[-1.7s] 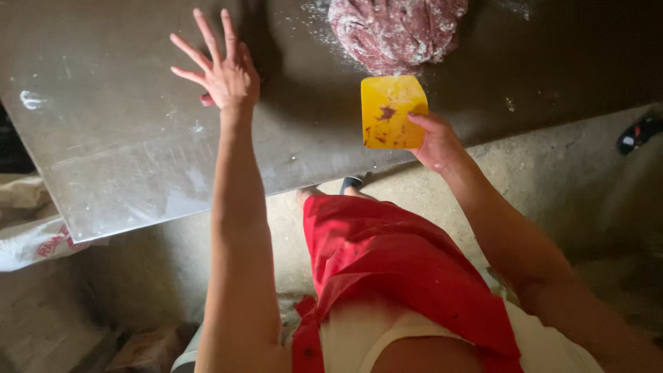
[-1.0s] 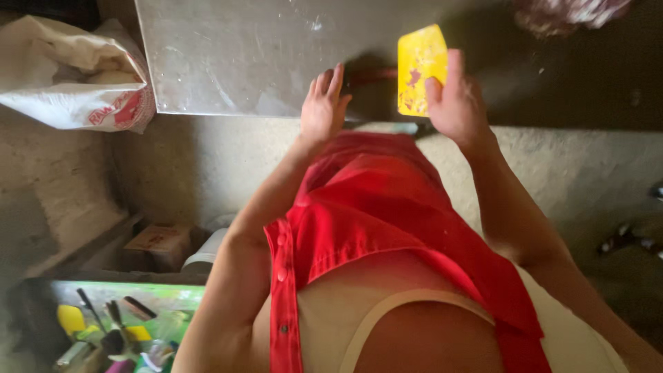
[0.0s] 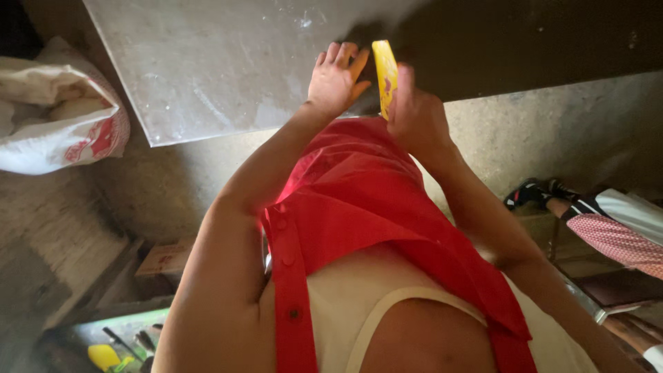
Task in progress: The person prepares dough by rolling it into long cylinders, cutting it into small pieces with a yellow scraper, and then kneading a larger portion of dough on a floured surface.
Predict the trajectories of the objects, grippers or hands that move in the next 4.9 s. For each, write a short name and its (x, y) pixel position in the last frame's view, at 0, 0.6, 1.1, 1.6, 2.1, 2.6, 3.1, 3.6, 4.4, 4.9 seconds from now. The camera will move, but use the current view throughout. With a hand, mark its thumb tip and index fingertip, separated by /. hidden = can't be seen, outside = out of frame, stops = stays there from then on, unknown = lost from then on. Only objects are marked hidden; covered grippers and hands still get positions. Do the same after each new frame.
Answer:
yellow plastic dough scraper: (385, 77) (392, 66) (389, 63) (408, 68) (433, 53) (413, 49) (442, 7) (442, 7) (442, 7) (435, 7)
thin rope of reddish-purple dough: hidden hidden hidden hidden (403, 55) (404, 57) (356, 67) hidden hidden hidden
left hand: (365, 87)/(364, 55) (372, 71)/(371, 48) (379, 71)/(379, 51) (391, 68)/(392, 48) (397, 75)/(400, 38) (403, 62)/(404, 45) (354, 78)/(350, 54) outside unknown
right hand: (391, 91)/(397, 71) (401, 77)/(408, 51) (394, 80)/(402, 60) (419, 84)/(428, 58) (442, 70)/(454, 50) (426, 74)/(437, 44) (393, 55)/(378, 40) outside (495, 38)/(495, 33) outside

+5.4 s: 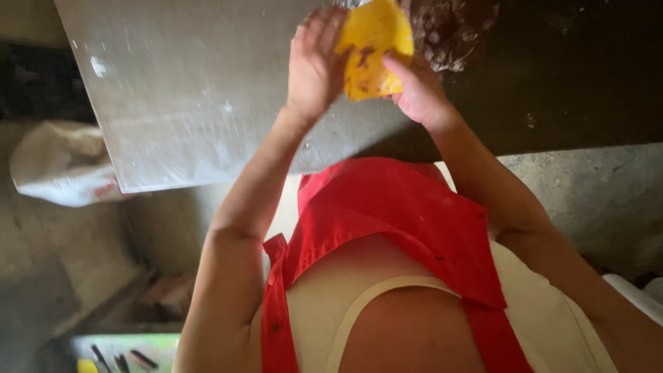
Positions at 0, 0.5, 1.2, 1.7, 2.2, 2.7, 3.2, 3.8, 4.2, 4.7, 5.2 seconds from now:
yellow plastic dough scraper: (375, 50) (447, 62) outside (436, 0) (435, 34) (458, 50) (458, 50) (458, 50) (458, 50) (458, 50) hidden
fist-sized portion of reddish-purple dough: hidden hidden hidden (382, 45) (307, 61) (286, 72) (284, 98) (285, 91) (285, 91) hidden hidden
left hand: (356, 57)/(347, 20) (390, 71)/(412, 61) (367, 38)/(358, 2) (379, 67)/(363, 7) (318, 79)/(311, 39) (294, 31)/outside (314, 132)/(299, 87) (346, 169)/(360, 136) (377, 283)/(389, 282) (389, 289)/(389, 274) (438, 324)/(437, 311)
right hand: (388, 60)/(375, 56) (470, 68)/(467, 56) outside (438, 1)/outside (448, 27)/(453, 12) (464, 127)/(498, 104) (455, 137)/(487, 109) (396, 251)/(423, 247) (333, 302)/(338, 307) (336, 354)/(336, 353) (381, 362)/(380, 358)

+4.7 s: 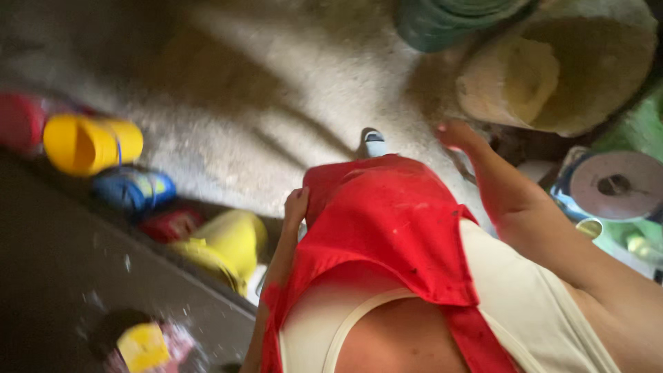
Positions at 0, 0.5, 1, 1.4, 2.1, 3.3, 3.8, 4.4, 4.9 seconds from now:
left hand: (310, 185)/(306, 187) (298, 100)/(295, 105) (303, 57)/(297, 66) (325, 40)/(300, 48) (322, 15)/(300, 22) (325, 16)/(303, 24) (326, 23)/(304, 30) (341, 42)/(320, 51) (306, 45)/(305, 57)
right hand: (430, 136)/(436, 126) (393, 87)/(397, 82) outside outside outside outside outside outside outside

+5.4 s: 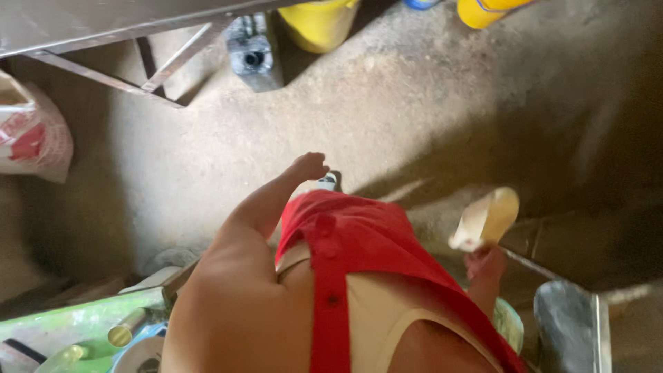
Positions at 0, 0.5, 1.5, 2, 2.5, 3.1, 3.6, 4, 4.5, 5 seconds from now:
translucent white plastic flour scoop: (485, 220) outside outside outside outside outside outside stops
left hand: (332, 167)/(325, 162) (300, 39)/(293, 23) outside outside outside outside (180, 12)/outside outside outside outside
right hand: (444, 228)/(448, 234) (454, 2)/(462, 7) outside outside unknown

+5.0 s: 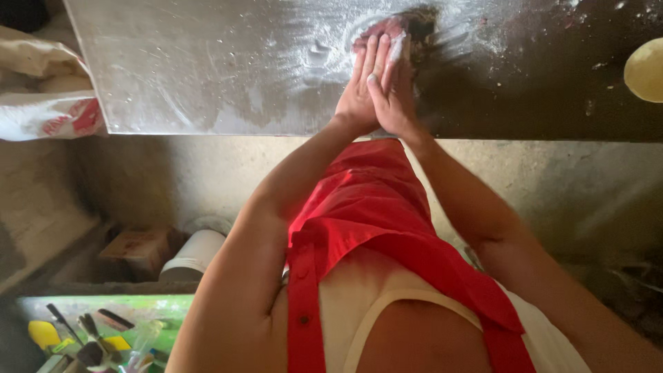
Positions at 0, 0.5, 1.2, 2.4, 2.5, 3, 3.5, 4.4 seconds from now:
fist-sized portion of reddish-purple dough: (381, 44) (390, 55) (387, 65) (383, 31) (386, 25) (383, 54) (373, 61) (380, 65)
left hand: (394, 92)/(394, 46) (390, 65)/(367, 24) (372, 66)/(376, 35) (387, 86)/(393, 38) (383, 79)/(386, 29) (376, 49)/(374, 8) (364, 57)/(365, 23) (368, 75)/(375, 38)
right hand: (375, 71)/(400, 35) (395, 18)/(401, 11) (385, 36)/(395, 31) (363, 59)/(383, 26) (376, 48)/(388, 20) (389, 23)/(395, 8) (377, 27)/(386, 21) (382, 81)/(393, 48)

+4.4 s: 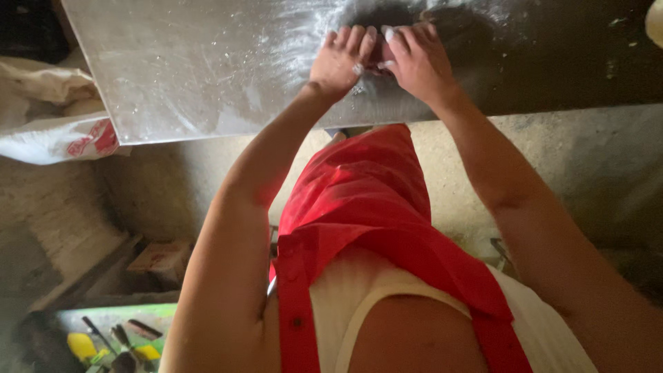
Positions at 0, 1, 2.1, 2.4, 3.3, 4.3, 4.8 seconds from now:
fist-sized portion of reddish-purple dough: (377, 52) (387, 15) (391, 23) (390, 14) (388, 7) (375, 34) (391, 74)
left hand: (368, 66)/(372, 27) (390, 15)/outside (372, 69)/(371, 19) (340, 47)/(313, 1) (377, 24)/outside (376, 52)/(365, 21) (380, 114)/(380, 76)

